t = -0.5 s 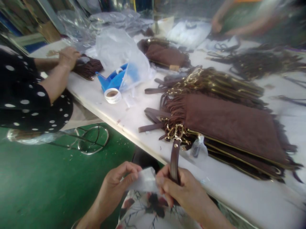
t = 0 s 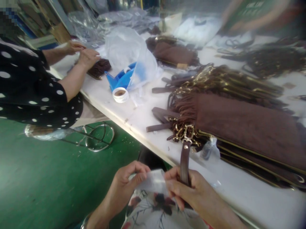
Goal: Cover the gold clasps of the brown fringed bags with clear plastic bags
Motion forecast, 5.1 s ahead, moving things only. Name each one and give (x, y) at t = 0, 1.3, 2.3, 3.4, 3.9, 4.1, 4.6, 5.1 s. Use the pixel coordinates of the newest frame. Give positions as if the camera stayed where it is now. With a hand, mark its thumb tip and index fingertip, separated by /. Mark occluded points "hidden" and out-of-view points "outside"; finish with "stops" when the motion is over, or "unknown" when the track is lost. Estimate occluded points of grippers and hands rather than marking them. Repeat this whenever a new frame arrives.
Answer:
brown fringed bag with wrist strap: (241, 127) (239, 124) (240, 125) (238, 123) (238, 124) (239, 123) (237, 121) (233, 122)
small clear plastic sleeve: (154, 182) (156, 179) (158, 176) (160, 182) (161, 176) (162, 174) (154, 174) (154, 179)
left hand: (145, 174)/(144, 179) (159, 188)/(152, 171) (153, 177)/(153, 183) (163, 179)/(157, 181) (156, 172)/(156, 181) (156, 172)/(156, 181) (149, 172)/(149, 180) (149, 176)/(150, 184)
right hand: (167, 182)/(167, 186) (167, 172)/(172, 184) (168, 170)/(173, 182) (171, 171)/(173, 180) (171, 170)/(175, 182) (176, 166)/(175, 174) (179, 168)/(176, 182) (171, 162)/(170, 167)

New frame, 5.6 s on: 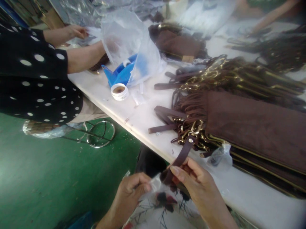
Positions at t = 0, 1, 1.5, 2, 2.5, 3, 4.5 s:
brown fringed bag with wrist strap: (251, 127) (255, 128) (255, 132) (250, 132) (249, 134) (252, 134) (247, 135)
small clear plastic sleeve: (154, 186) (163, 186) (169, 180) (175, 173) (181, 166) (180, 157) (191, 165)
left hand: (150, 185)/(151, 192) (162, 184)/(166, 181) unknown
right hand: (173, 166)/(174, 170) (174, 165)/(172, 169) (179, 165)/(178, 166) (200, 142)/(189, 146) (198, 146)/(190, 151) (223, 163)/(219, 141) (206, 171)/(195, 161)

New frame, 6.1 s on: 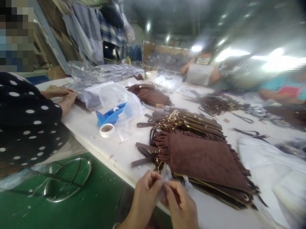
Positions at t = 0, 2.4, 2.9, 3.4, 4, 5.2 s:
brown fringed bag with wrist strap: (201, 159) (196, 146) (196, 146) (199, 158) stops
small clear plastic sleeve: (164, 184) hidden hidden (157, 206) (156, 201) (161, 191)

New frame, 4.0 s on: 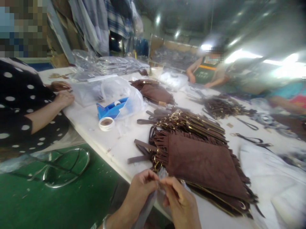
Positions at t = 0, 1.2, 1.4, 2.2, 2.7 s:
small clear plastic sleeve: (151, 200) (157, 191) (157, 190) (159, 194) (160, 206)
left hand: (159, 184)/(158, 183) (159, 177)/(158, 184) (159, 176)/(158, 182) (158, 181)/(157, 187) (158, 183)/(156, 192)
right hand: (165, 184)/(160, 187) (164, 180)/(166, 173) (164, 179)/(167, 173) (166, 181)/(167, 175) (166, 184)/(166, 177)

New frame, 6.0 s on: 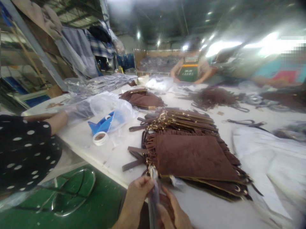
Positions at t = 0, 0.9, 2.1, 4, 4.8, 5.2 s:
brown fringed bag with wrist strap: hidden hidden hidden (201, 155) (193, 161) (190, 161)
left hand: (155, 178)/(155, 187) (158, 184)/(156, 190) (153, 182)/(148, 184) (160, 170)/(161, 163) (154, 181)/(157, 162) (136, 173)/(136, 173)

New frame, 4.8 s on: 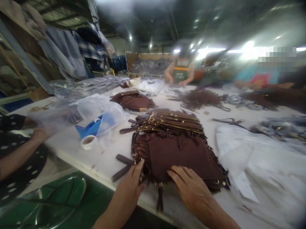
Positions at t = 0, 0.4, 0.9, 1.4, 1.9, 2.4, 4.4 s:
brown fringed bag with wrist strap: (178, 158) (176, 158) (171, 156) (174, 155) stops
small clear plastic sleeve: hidden hidden hidden hidden outside outside (134, 221)
left hand: (142, 180)/(145, 161) (124, 174)/(124, 174) unknown
right hand: (177, 183)/(168, 172) (174, 179)/(168, 175) (178, 181)/(174, 172) outside outside outside (164, 195)/(168, 191)

